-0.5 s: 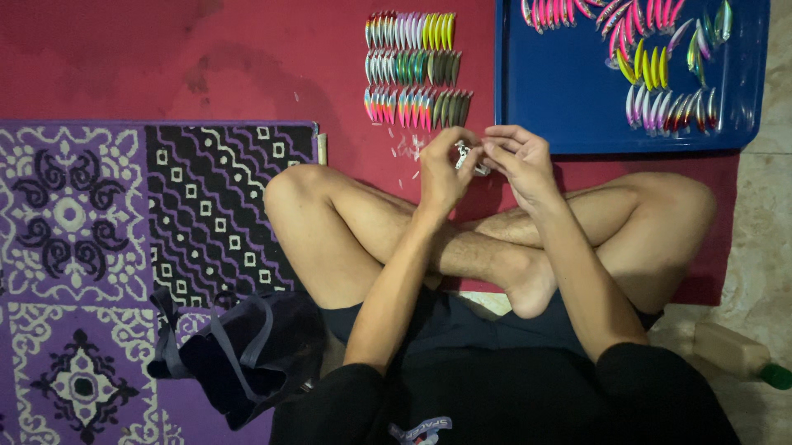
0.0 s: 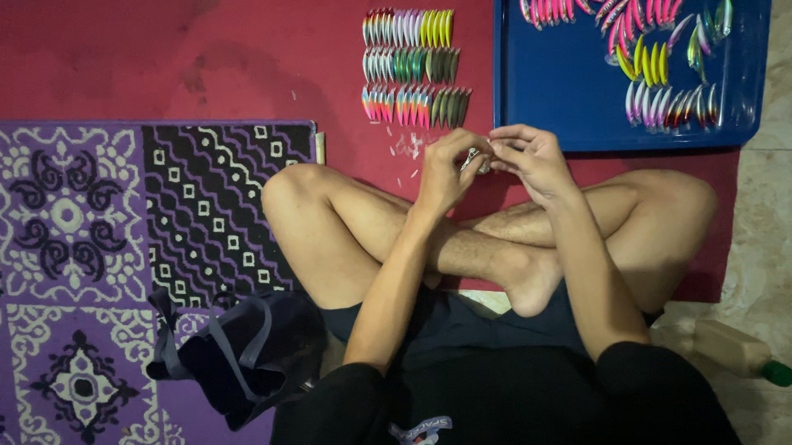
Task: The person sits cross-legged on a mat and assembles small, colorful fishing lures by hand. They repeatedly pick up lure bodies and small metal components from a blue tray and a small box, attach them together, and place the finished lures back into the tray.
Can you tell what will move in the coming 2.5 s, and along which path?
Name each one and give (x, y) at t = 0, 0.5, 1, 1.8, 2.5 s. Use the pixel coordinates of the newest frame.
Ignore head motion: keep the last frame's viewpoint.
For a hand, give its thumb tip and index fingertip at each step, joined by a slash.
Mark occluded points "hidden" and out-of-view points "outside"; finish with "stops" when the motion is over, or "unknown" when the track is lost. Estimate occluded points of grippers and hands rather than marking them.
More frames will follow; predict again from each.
crumpled white tape scraps: (471, 156) (467, 154) (455, 151) (465, 157) (462, 159)
left hand: (490, 157)/(491, 153) (490, 144)/(490, 141) (490, 149)/(478, 128) (480, 149)/(478, 149) (477, 156)/(475, 155)
right hand: (490, 147)/(492, 133) (491, 136)/(497, 126) (492, 137)/(494, 121) (486, 142)/(483, 134) (481, 148)/(479, 148)

